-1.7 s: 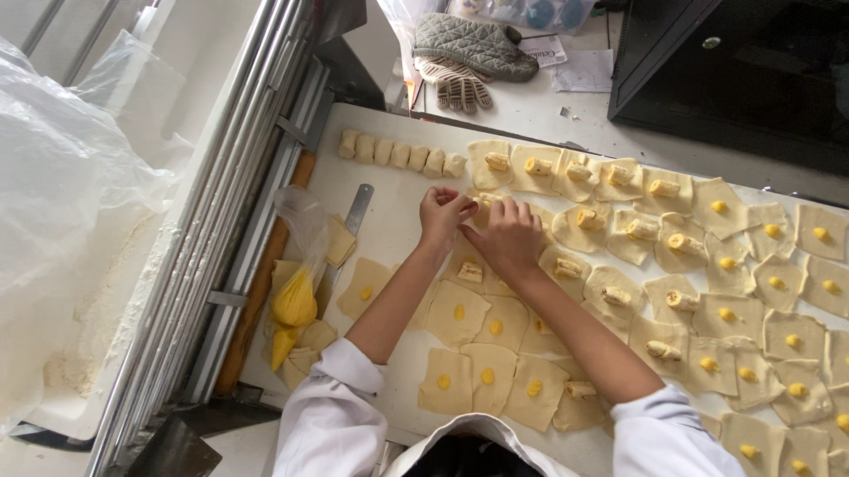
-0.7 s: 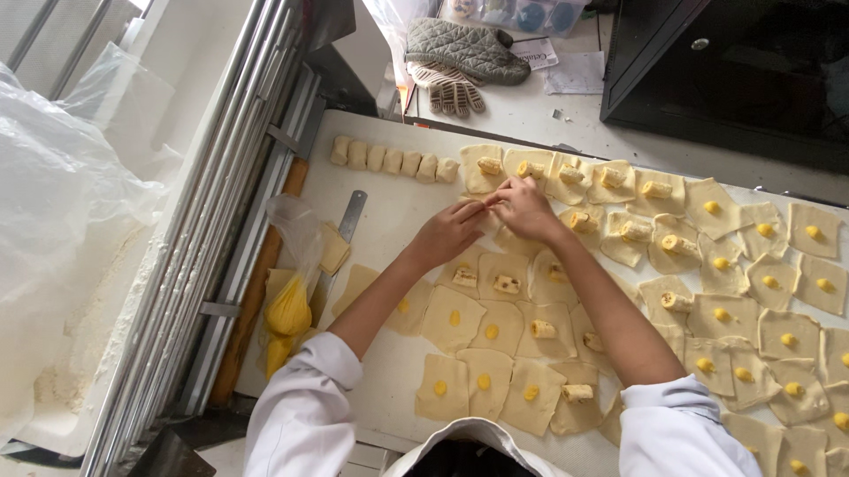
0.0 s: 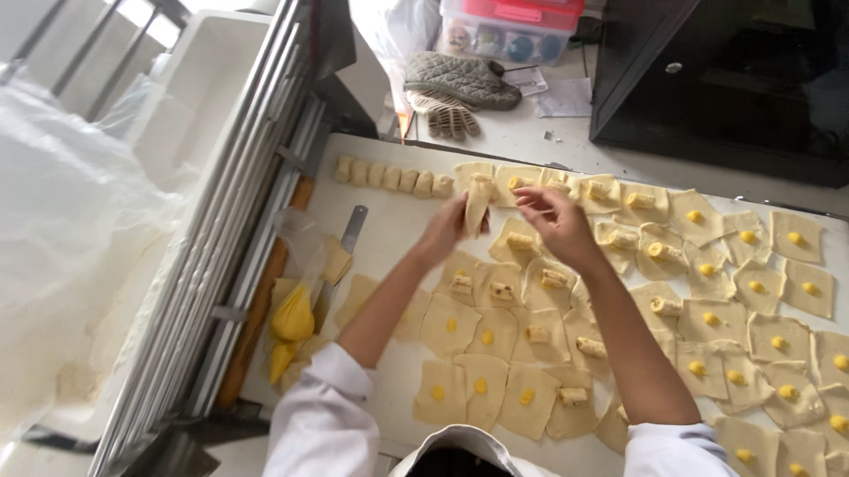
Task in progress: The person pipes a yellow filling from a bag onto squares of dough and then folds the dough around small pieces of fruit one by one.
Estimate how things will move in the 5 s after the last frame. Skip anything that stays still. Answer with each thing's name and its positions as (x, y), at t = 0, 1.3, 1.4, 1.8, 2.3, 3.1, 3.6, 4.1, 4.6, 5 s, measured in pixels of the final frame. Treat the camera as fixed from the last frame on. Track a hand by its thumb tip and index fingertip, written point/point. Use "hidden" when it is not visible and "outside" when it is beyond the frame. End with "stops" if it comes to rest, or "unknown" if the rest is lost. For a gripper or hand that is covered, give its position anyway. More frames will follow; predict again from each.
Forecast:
dough square with banana piece: (478, 205) (413, 355) (420, 351) (437, 380) (401, 363) (416, 348) (392, 348) (414, 338) (412, 342) (392, 259)
left hand: (467, 194)/(485, 204) (373, 362)/(404, 335) (372, 367)/(405, 340) (409, 356)/(444, 356) (344, 323)/(408, 331) (390, 336)/(421, 335) (341, 352)/(382, 315) (439, 384)/(390, 322) (441, 355)/(425, 317) (403, 263)/(388, 241)
right hand: (523, 210)/(516, 196) (410, 383)/(414, 342) (419, 358)/(416, 327) (439, 385)/(426, 359) (405, 399)/(402, 391) (430, 328)/(427, 320) (395, 363)/(390, 349) (420, 331)/(416, 315) (433, 347)/(422, 330) (427, 286)/(418, 256)

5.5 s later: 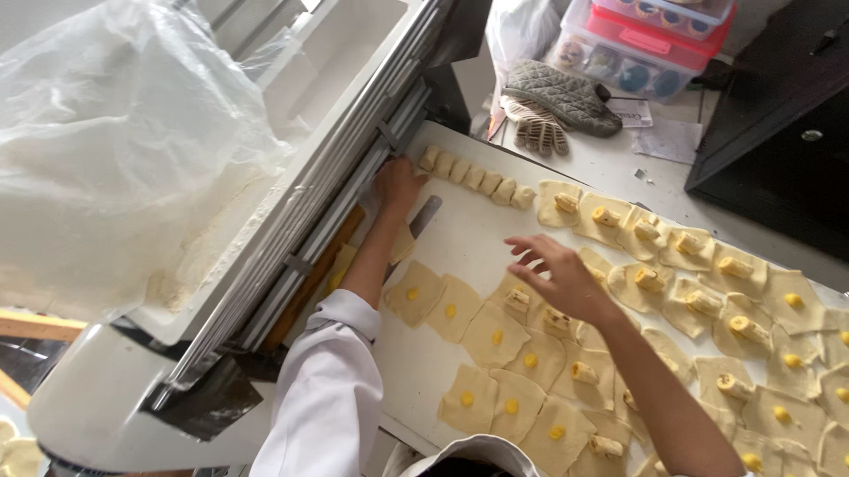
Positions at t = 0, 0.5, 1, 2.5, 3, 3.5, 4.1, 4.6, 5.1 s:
dough square with banana piece: (450, 234) (435, 206) (422, 183) stops
dough square with banana piece: (561, 204) (561, 204) (564, 200) (575, 335) (560, 392) (567, 378) (531, 371) (538, 414) (534, 403)
left hand: (427, 177)/(412, 174) (474, 183)/(462, 167) (556, 213)/(554, 206) (576, 332)/(588, 349) (569, 413)/(556, 425) (568, 411)/(579, 413) (512, 366)/(547, 376) (530, 396)/(554, 403) (537, 397)/(538, 415)
right hand: (509, 267)/(506, 244) (579, 228)/(584, 223) (572, 214)/(580, 194) (584, 343)/(583, 331) (563, 415)/(557, 407) (581, 405)/(578, 397) (527, 442)/(536, 419) (541, 447)/(552, 398) (548, 424)/(545, 408)

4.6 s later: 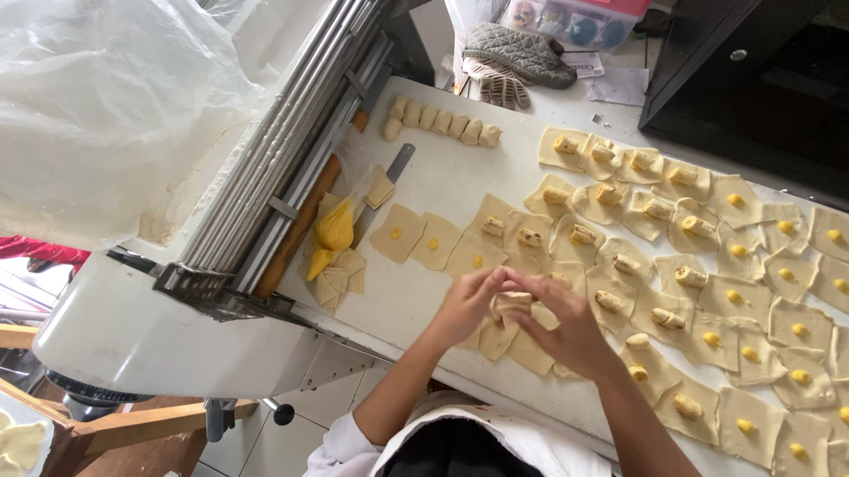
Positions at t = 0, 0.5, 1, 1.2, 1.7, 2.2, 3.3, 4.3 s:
dough square with banana piece: (512, 303) (508, 296) (485, 276) (474, 246) (409, 137) stops
left hand: (498, 272)/(522, 282) (504, 270)/(509, 293) (429, 259)/(490, 265) (411, 252)/(462, 226) (369, 174)/(362, 161) (427, 156)/(411, 129) (560, 146)/(557, 140) (564, 132)/(587, 150)
right hand: (512, 314)/(516, 265) (517, 297)/(515, 287) (479, 301)/(479, 289) (461, 280)/(475, 247) (405, 131)/(413, 115) (441, 112)/(441, 105) (561, 153)/(563, 144) (623, 145)/(623, 127)

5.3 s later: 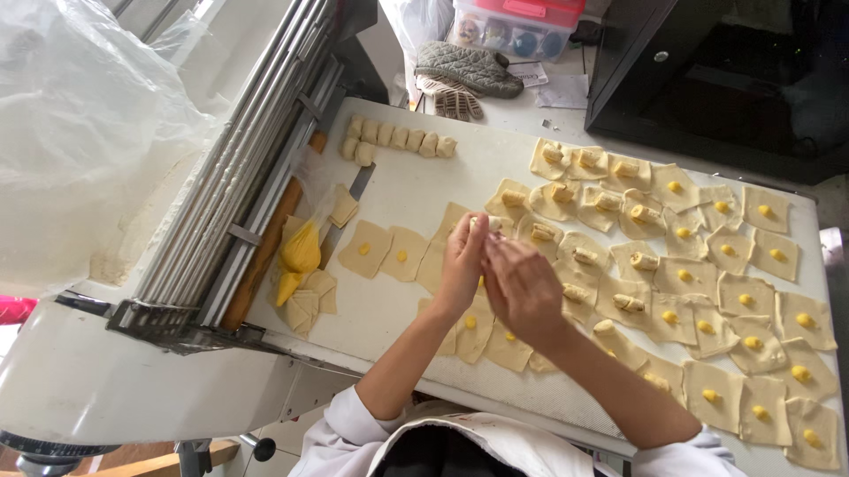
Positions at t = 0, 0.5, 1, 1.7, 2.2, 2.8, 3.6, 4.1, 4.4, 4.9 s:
dough square with banana piece: (483, 231) (492, 256) (489, 250) (442, 206) (383, 149) (383, 156) stops
left hand: (478, 216)/(495, 229) (462, 225)/(487, 224) (496, 247)/(502, 244) (368, 231)/(414, 196) (340, 208)/(330, 197) (434, 226)/(436, 214) (455, 242)/(459, 200) (461, 219)/(457, 203) (453, 233)/(461, 211) (421, 197)/(427, 188)
right hand: (476, 260)/(483, 238) (499, 278)/(491, 231) (506, 253)/(499, 236) (425, 236)/(448, 196) (378, 145)/(381, 131) (462, 189)/(464, 185) (465, 214)/(468, 206) (468, 219)/(470, 214) (462, 225)/(469, 214) (449, 240)/(457, 222)

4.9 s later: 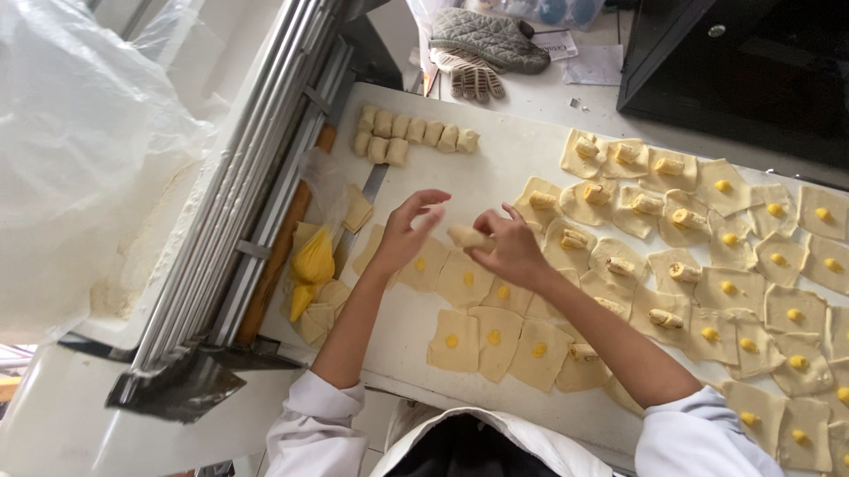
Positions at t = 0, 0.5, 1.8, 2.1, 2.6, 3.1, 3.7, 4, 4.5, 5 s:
dough square with banana piece: (470, 238) (459, 231) (455, 302) (468, 291) (427, 278) (454, 293) (432, 286) (428, 219) (415, 149) (410, 152)
left hand: (439, 208)/(445, 197) (438, 235)/(456, 231) (432, 289)/(481, 297) (456, 283)/(472, 307) (392, 283)/(431, 275) (450, 284)/(456, 290) (362, 320)/(421, 265) (345, 272)/(363, 216) (404, 165)/(407, 153) (501, 203)/(506, 192)
right hand: (467, 250)/(475, 230) (456, 251)/(454, 213) (458, 303)/(456, 293) (463, 281)/(462, 272) (445, 332)/(450, 293) (461, 305)/(460, 281) (423, 325)/(429, 308) (413, 230)/(426, 208) (406, 152)/(411, 139) (539, 199)/(540, 194)

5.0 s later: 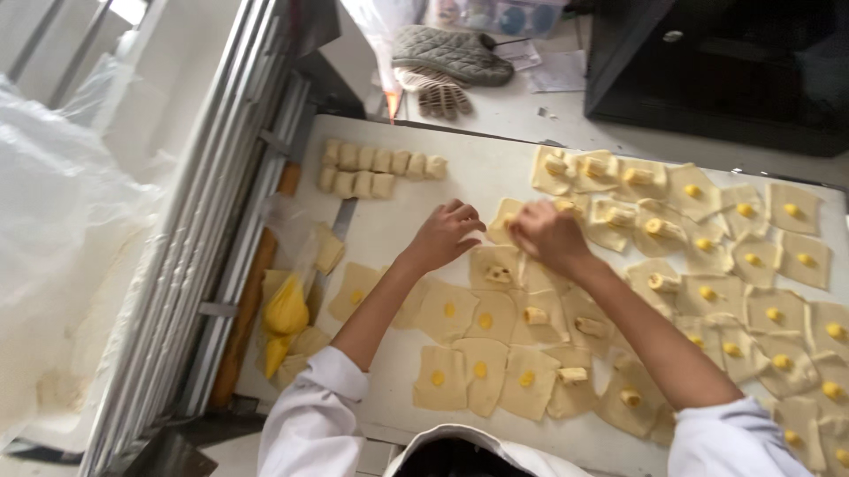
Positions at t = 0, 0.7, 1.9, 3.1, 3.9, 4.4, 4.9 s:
dough square with banana piece: (509, 223) (522, 225) (536, 205) (478, 304) (453, 332) (473, 338) (453, 344)
left hand: (477, 243)/(480, 232) (510, 222)/(508, 216) (539, 212)/(536, 187) (470, 307)/(490, 302) (411, 329)/(456, 316) (457, 333)/(474, 332) (407, 341)/(462, 320)
right hand: (514, 236)/(515, 231) (517, 242)/(526, 238) (597, 180)/(593, 165) (479, 299)/(474, 290) (463, 353)/(454, 341) (480, 343)/(468, 324) (453, 362)/(454, 357)

